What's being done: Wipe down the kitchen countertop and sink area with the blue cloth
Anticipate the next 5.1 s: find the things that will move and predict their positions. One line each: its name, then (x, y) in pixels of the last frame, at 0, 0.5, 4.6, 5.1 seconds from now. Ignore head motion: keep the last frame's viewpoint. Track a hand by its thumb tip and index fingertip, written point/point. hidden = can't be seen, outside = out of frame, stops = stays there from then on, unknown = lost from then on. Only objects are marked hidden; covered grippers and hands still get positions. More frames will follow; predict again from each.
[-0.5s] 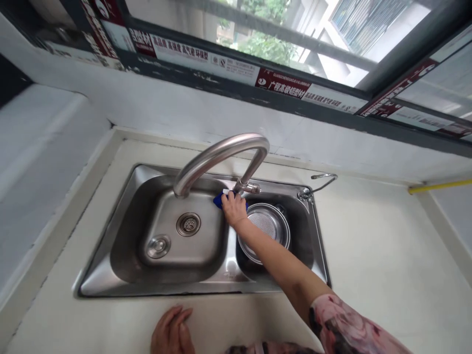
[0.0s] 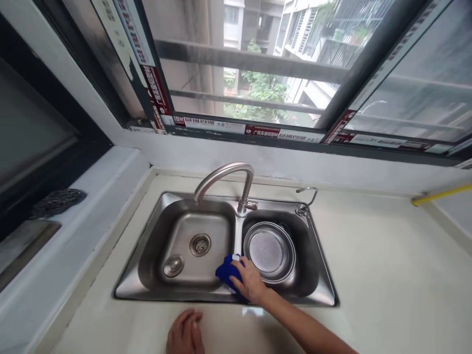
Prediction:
blue cloth: (229, 272) (252, 294) (166, 186) (210, 187)
left hand: (194, 325)/(198, 315) (242, 284)/(244, 279) (183, 183)/(184, 177) unknown
right hand: (232, 277)/(231, 263) (265, 302)/(259, 274) unknown

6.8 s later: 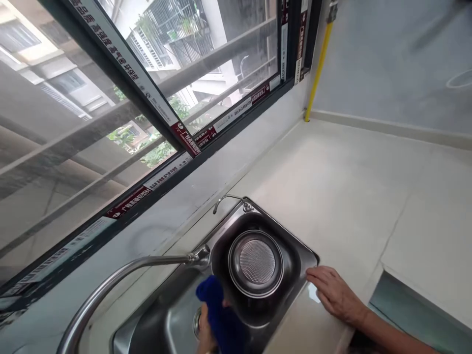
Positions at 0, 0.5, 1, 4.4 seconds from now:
blue cloth: hidden hidden (222, 209) outside
right hand: (322, 288)/(306, 279) (353, 254)/(339, 249) (356, 247)/(344, 245) outside

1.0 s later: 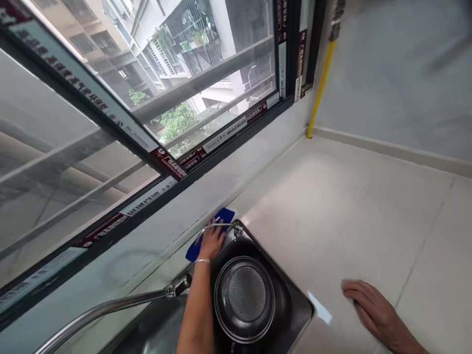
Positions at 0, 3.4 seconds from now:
blue cloth: (211, 234) outside
left hand: (218, 231)/(213, 220) outside
right hand: (359, 301)/(345, 297) outside

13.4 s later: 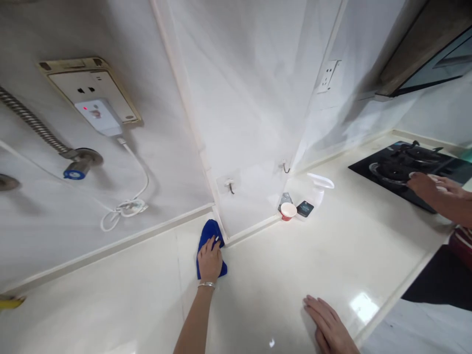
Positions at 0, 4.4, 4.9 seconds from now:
blue cloth: (212, 244) (218, 242) (214, 225)
left hand: (216, 250)/(219, 242) (217, 223)/(219, 222) (211, 209)/(214, 210)

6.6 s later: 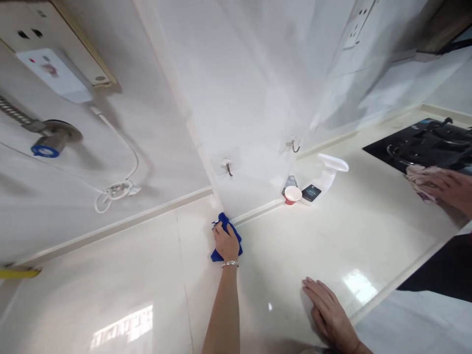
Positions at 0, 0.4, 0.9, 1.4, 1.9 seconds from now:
blue cloth: (226, 238) (231, 234) (229, 231) (230, 224) (232, 232)
right hand: (318, 306)/(303, 290) (319, 306)/(303, 289) (316, 304)/(302, 287) (308, 293)/(301, 281) (320, 305)/(303, 289)

